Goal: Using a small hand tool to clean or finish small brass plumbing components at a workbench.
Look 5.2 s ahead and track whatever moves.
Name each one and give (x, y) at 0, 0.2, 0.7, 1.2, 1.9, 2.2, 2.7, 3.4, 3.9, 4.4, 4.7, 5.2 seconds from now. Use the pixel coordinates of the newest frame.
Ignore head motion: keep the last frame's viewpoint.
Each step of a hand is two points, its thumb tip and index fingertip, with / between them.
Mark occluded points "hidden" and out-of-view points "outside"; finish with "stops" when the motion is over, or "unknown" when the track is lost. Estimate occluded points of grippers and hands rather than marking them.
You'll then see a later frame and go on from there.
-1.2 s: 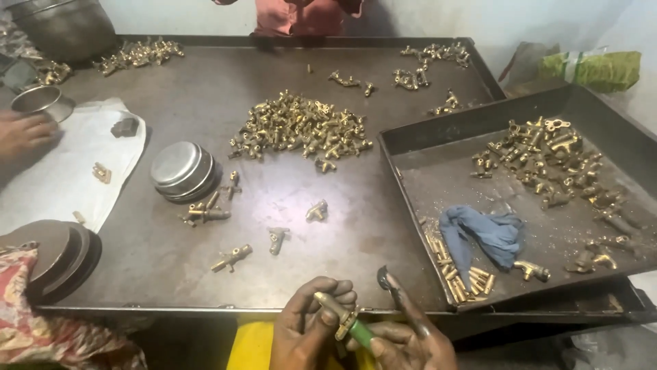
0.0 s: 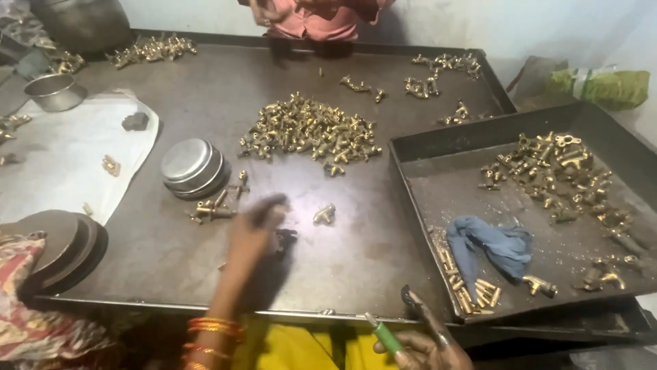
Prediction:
green-handled hand tool: (386, 338) (387, 339) (399, 318) (397, 336) (370, 326) (386, 330) (385, 334) (374, 336) (370, 351) (381, 356) (381, 359) (381, 366)
brass valve fitting: (324, 215) (331, 216) (363, 275) (353, 285) (339, 300) (327, 309) (327, 312) (344, 346) (344, 340) hidden hidden hidden
left hand: (280, 214)/(281, 199) (334, 221)/(330, 211) (344, 282)/(367, 265) (368, 325)/(375, 297) (334, 300)/(322, 259) (329, 319)/(322, 284) (337, 314)/(310, 266) (369, 337)/(367, 315) (366, 328)/(367, 329) (373, 345)/(378, 343) (372, 345)/(379, 347) (376, 348)/(379, 351)
right hand: (404, 349)/(417, 295) (403, 347)/(418, 292) (405, 331)/(430, 278) (406, 327)/(387, 324) (385, 327)/(399, 281) (395, 323)/(407, 283) (393, 336)/(411, 298) (381, 351)/(401, 291) (387, 340)/(387, 307) (383, 317)/(387, 275) (351, 336)/(369, 288) (356, 330)/(345, 305)

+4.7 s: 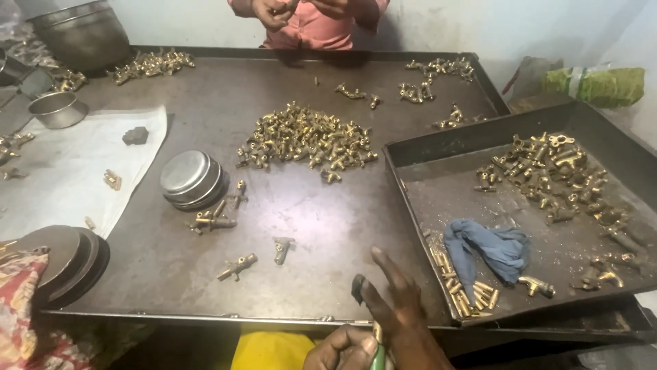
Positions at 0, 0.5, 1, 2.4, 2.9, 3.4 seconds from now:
green-handled hand tool: (378, 357) (378, 363) (354, 333) (364, 322) hidden hidden
brass valve fitting: hidden hidden (325, 321) (339, 299) (293, 271) (323, 282)
left hand: (368, 343)/(375, 344) (372, 345)/(375, 348) (347, 309)/(347, 305) (336, 301)/(340, 272) (302, 285)/(292, 254) (320, 286)/(319, 261)
right hand: (347, 334)/(363, 285) (351, 327)/(339, 302) (367, 340)/(377, 287) (377, 330)/(385, 285) unknown

